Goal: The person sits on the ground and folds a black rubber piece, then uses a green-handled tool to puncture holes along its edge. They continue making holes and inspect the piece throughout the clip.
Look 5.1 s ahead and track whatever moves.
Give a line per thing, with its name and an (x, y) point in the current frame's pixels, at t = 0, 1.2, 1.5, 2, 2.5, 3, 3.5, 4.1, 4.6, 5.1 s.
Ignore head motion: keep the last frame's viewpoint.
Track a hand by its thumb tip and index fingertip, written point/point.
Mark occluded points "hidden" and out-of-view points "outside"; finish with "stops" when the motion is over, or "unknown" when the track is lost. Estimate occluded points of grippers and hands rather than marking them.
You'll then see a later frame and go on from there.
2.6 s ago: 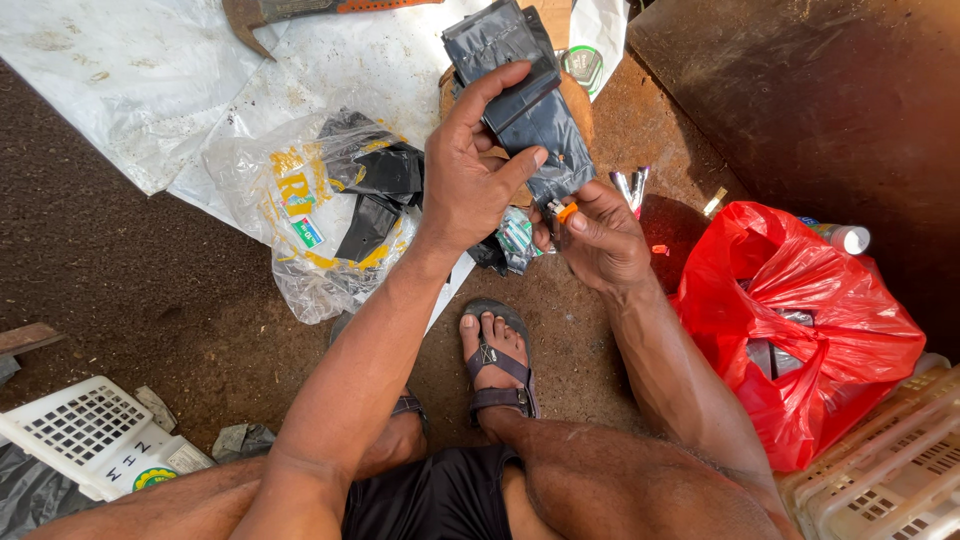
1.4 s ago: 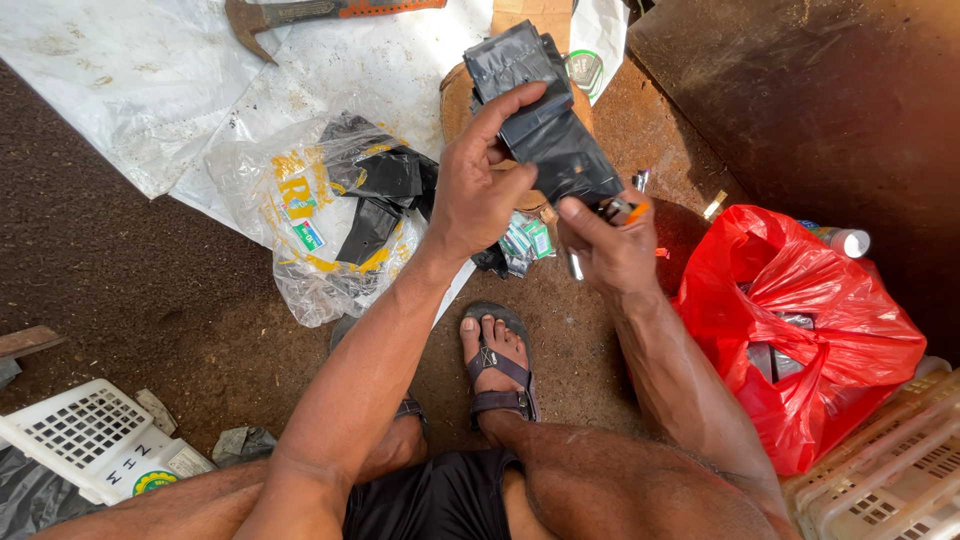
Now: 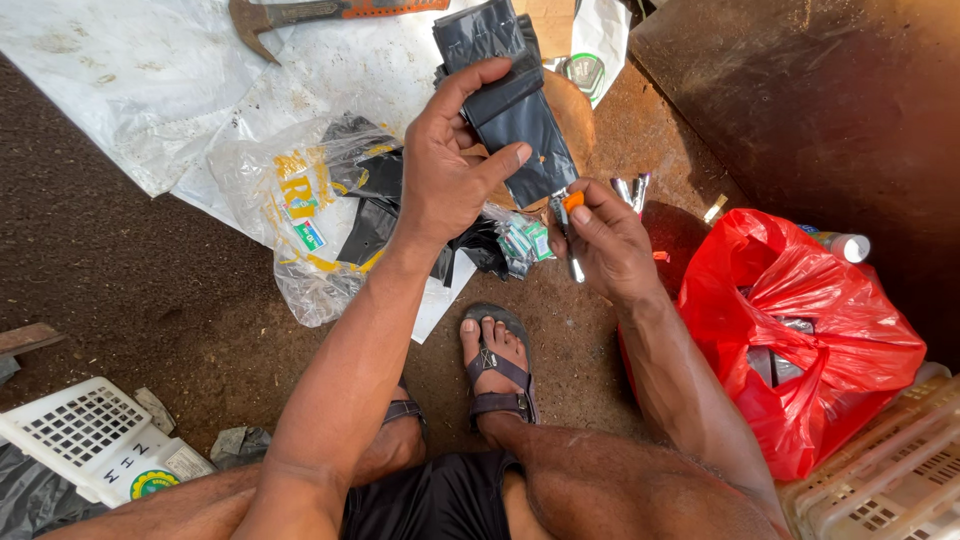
folded black plastic bags: (506, 102) (518, 119) (518, 119) (523, 119) (521, 116) (532, 129) (520, 116) (519, 111) (492, 106) (499, 109)
small orange stapler: (569, 207) (572, 204) (588, 202) (588, 200) (551, 214) (605, 216) (609, 198) (611, 203) (583, 194) (556, 202)
left hand: (528, 151)/(506, 71) (540, 166)/(524, 87) (541, 165)/(525, 86) (544, 167)/(528, 91) (544, 164)/(525, 91) (542, 172)/(533, 101) (513, 129)/(509, 86) (531, 142)/(533, 104) (519, 155)/(502, 76) (522, 162)/(508, 85)
right hand: (578, 208)/(560, 202) (580, 206)/(562, 192) (597, 197)/(575, 185) (595, 204)/(570, 190) (562, 219)/(545, 210) (560, 221)/(560, 209) (548, 199)/(569, 192) (576, 177)/(587, 182) (598, 191)/(562, 177) (562, 204)/(538, 183)

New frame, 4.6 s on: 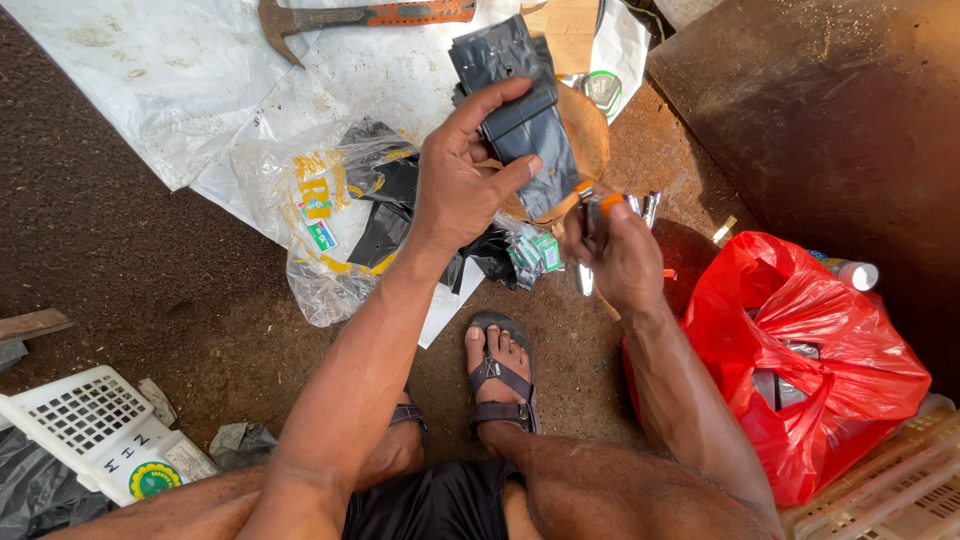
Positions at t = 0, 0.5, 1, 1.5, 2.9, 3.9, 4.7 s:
folded black plastic bags: (516, 114) (523, 118) (524, 117) (527, 121) (532, 121) (527, 121) (535, 124)
small orange stapler: (600, 206) (573, 212) (570, 210) (570, 205) (563, 218) (632, 183) (642, 177)
left hand: (539, 163)/(527, 85) (542, 170)/(534, 95) (543, 171)/(536, 96) (547, 174)/(540, 99) (553, 172)/(539, 98) (513, 133)/(457, 62) (553, 163)/(530, 90)
right hand: (615, 203)/(580, 187) (579, 214)/(555, 192) (577, 212)/(559, 197) (576, 207)/(561, 197) (570, 221)/(555, 206) (574, 183)/(588, 187) (606, 177)/(600, 171)

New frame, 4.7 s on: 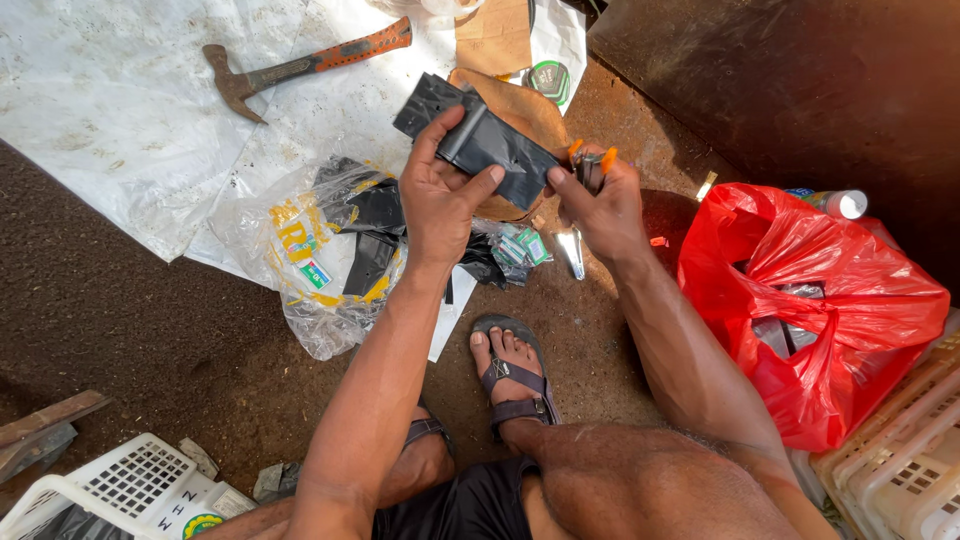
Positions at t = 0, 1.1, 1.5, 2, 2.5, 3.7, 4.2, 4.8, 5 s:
folded black plastic bags: (477, 139) (468, 133) (466, 133) (468, 134) (466, 131) (452, 135) (448, 142) (424, 135) (420, 136)
small orange stapler: (591, 164) (535, 188) (555, 178) (550, 175) (527, 201) (559, 172) (567, 163) (574, 169) (537, 183)
left hand: (500, 171)/(464, 111) (499, 178)/(463, 109) (497, 178)/(461, 109) (501, 178)/(467, 109) (497, 174)/(461, 109) (438, 151)/(375, 103) (467, 167)/(446, 121) (458, 169)/(413, 111) (455, 170)/(410, 110)
right hand: (556, 171)/(552, 167) (540, 188)/(528, 180) (565, 174)/(545, 169) (560, 170)/(548, 170) (539, 201)/(528, 200) (518, 188)/(529, 183) (520, 173)/(522, 181) (540, 173)/(541, 173) (532, 184)/(520, 177)

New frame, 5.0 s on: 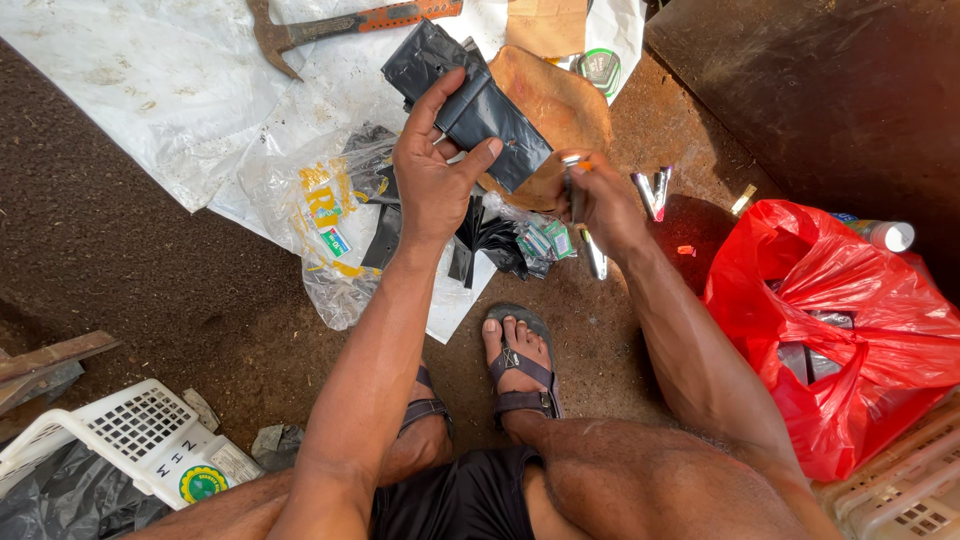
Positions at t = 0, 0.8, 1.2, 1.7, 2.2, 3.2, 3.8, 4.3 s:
folded black plastic bags: (468, 105) (332, 104) (260, 105) (245, 104) (325, 105) (375, 114) (361, 110) (358, 114)
small orange stapler: (576, 170) (472, 176) (417, 206) (363, 236) (413, 174) (432, 160) (437, 150) (447, 141)
clear plastic bag with yellow print: (339, 219) (339, 219) (383, 246) (325, 293) (286, 282) stops
left hand: (499, 146)/(462, 76) (372, 136)/(307, 64) (310, 139)/(228, 73) (297, 136)/(217, 74) (352, 136)/(274, 66) (391, 141)/(329, 81) stops
right hand: (571, 170)/(559, 162) (443, 201)/(442, 175) (388, 156)/(361, 132) (356, 250)/(346, 214) (421, 175)/(406, 151) (436, 167)/(416, 154) (444, 156)/(425, 152) (450, 137)/(435, 135)

